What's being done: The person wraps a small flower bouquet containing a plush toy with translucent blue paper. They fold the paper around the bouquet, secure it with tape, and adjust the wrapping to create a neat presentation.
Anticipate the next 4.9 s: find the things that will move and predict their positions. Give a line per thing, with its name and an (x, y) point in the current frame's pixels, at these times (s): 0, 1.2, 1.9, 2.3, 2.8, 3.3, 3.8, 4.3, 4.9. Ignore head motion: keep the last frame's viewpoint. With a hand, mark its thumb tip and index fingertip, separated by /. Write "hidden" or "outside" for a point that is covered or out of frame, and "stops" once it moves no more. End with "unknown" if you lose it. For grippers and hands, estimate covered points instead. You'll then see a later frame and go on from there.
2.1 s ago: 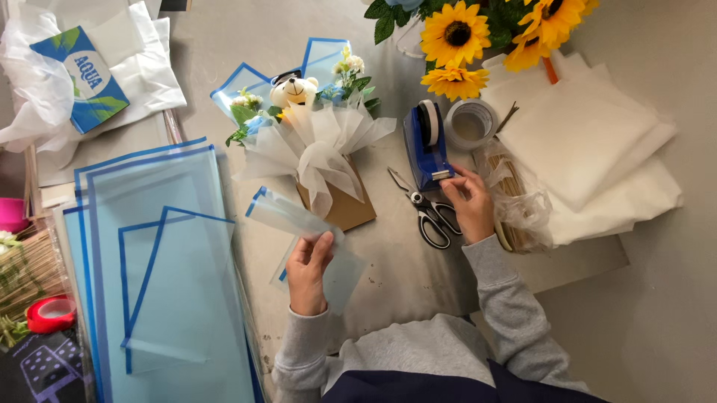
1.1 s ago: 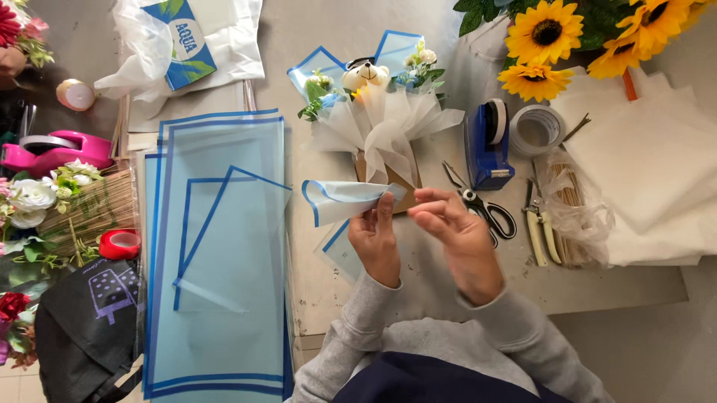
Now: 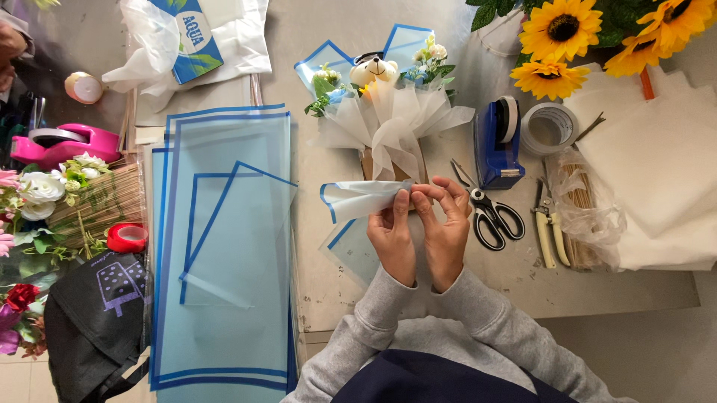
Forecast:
small translucent blue paper with blue edge: (365, 198) (414, 222) (474, 194) (386, 127) (378, 115) (373, 117) (377, 117) (381, 108) (378, 111)
left hand: (409, 195)/(401, 190) (417, 253)/(404, 250) (384, 151)/(398, 139) (378, 120)/(373, 109) (373, 172)/(382, 158) (375, 172)/(382, 154) (378, 159)/(381, 150) (383, 146)/(384, 139) (385, 144)/(384, 138)
right hand: (414, 195)/(416, 187) (412, 256)/(414, 241) (458, 219)/(465, 211) (384, 160)/(397, 141) (381, 150)/(394, 135) (382, 150)/(388, 137) (390, 144)/(395, 133) (390, 145)/(398, 140) (383, 97)/(383, 80)

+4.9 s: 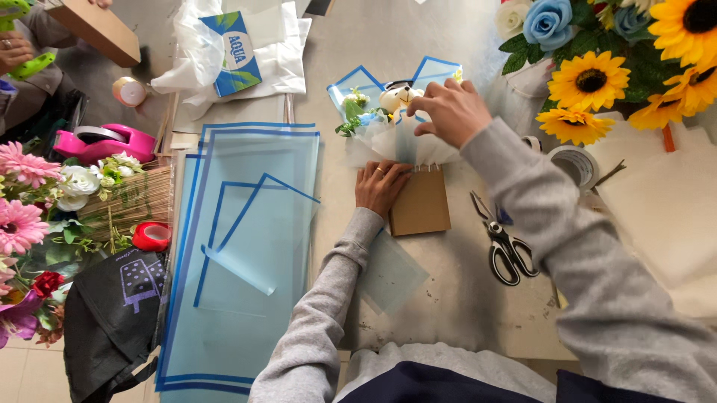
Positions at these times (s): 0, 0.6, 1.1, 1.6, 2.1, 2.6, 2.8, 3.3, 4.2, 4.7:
right hand: (413, 128)/(414, 113) (410, 126)/(413, 116) (390, 133)/(400, 121) (401, 93)/(410, 93) (558, 212)/(563, 205) (530, 203)/(529, 199) (533, 205)/(531, 201) (526, 221)/(530, 221) (453, 187)/(445, 174) (427, 174)/(424, 143)

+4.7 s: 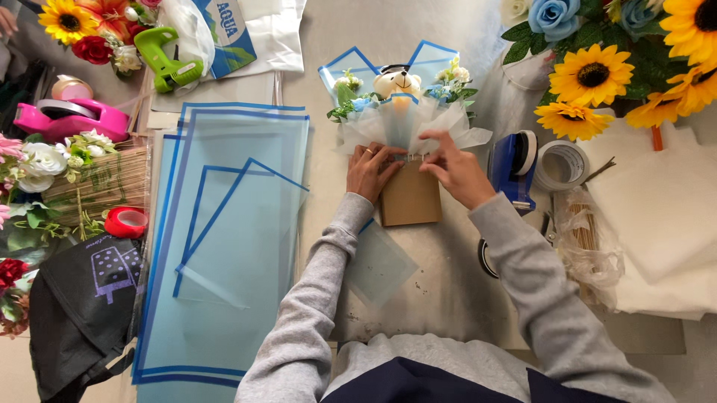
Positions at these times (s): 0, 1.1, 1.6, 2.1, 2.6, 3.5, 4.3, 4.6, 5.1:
right hand: (423, 166)/(421, 134) (407, 159)/(414, 143) (408, 158)/(414, 143) (417, 167)/(411, 156) (423, 170)/(415, 156) (427, 177)/(416, 161) (526, 203)/(528, 196) (531, 200)/(534, 199) (518, 226)/(524, 227)

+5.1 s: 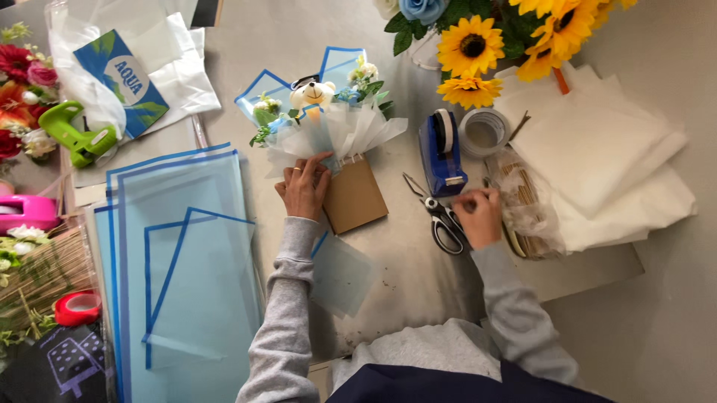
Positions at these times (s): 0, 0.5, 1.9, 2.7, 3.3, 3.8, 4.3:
left hand: (329, 173)/(329, 154) (323, 174)/(316, 156) (321, 178)/(296, 162) (319, 184)/(308, 174) (305, 198)/(297, 180) (315, 282)/(290, 280) (314, 285)/(301, 280)
right hand: (457, 201)/(463, 200) (344, 180)/(335, 156) (325, 165)/(325, 153) (331, 175)/(323, 167) (335, 178)/(338, 167) (357, 273)/(362, 246) (344, 265)/(356, 256)

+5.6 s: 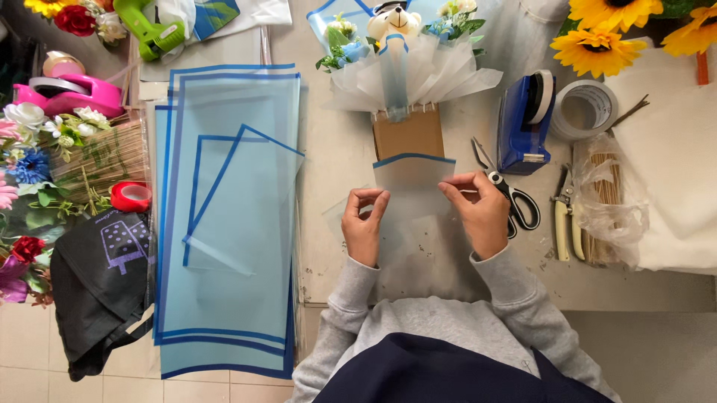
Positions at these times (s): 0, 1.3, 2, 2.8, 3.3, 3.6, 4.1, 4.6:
left hand: (389, 192)/(381, 194) (412, 206)/(405, 202) (410, 210)/(402, 206) (412, 210)/(381, 185) (413, 215)/(382, 188) (409, 210)/(386, 195) (412, 210)/(383, 191) (413, 214)/(369, 183)
right hand: (438, 184)/(448, 181) (420, 202)/(421, 198) (415, 210)/(417, 203) (415, 212)/(429, 186) (417, 214)/(417, 201) (418, 213)/(430, 197) (421, 207)/(418, 206) (416, 210)/(418, 204)

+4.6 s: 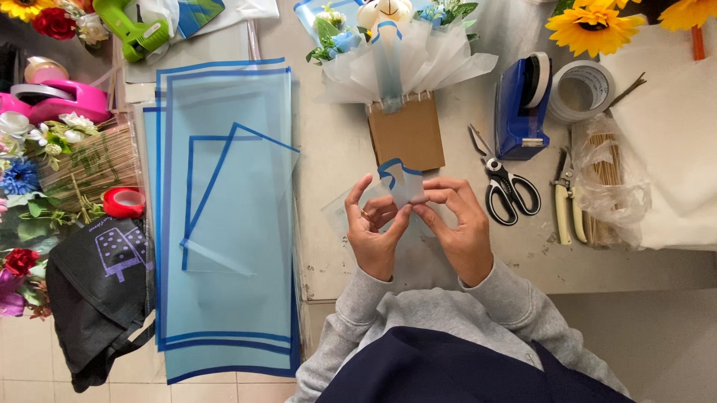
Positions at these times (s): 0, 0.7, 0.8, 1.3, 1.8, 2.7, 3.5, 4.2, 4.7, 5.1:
small translucent blue paper with blue edge: (406, 187) (416, 193) (416, 190) (424, 186) (417, 190) (385, 177) (391, 159) (384, 155) (381, 167) (386, 172)
left hand: (413, 208)/(366, 179) (414, 213)/(379, 178) (415, 209)/(377, 175) (431, 227)/(416, 216) (430, 233)/(419, 227) (411, 203)/(405, 206) (420, 176)/(419, 182) (420, 161)/(419, 170) (424, 165)/(417, 171) (427, 168)/(422, 169)
right hand: (415, 205)/(418, 198) (420, 209)/(424, 210) (421, 206)/(424, 207) (424, 196)/(427, 198) (422, 199)/(424, 200) (541, 139)/(545, 134) (533, 152)/(539, 155) (528, 160)/(540, 162) (444, 176)/(438, 177) (437, 171)/(432, 168)

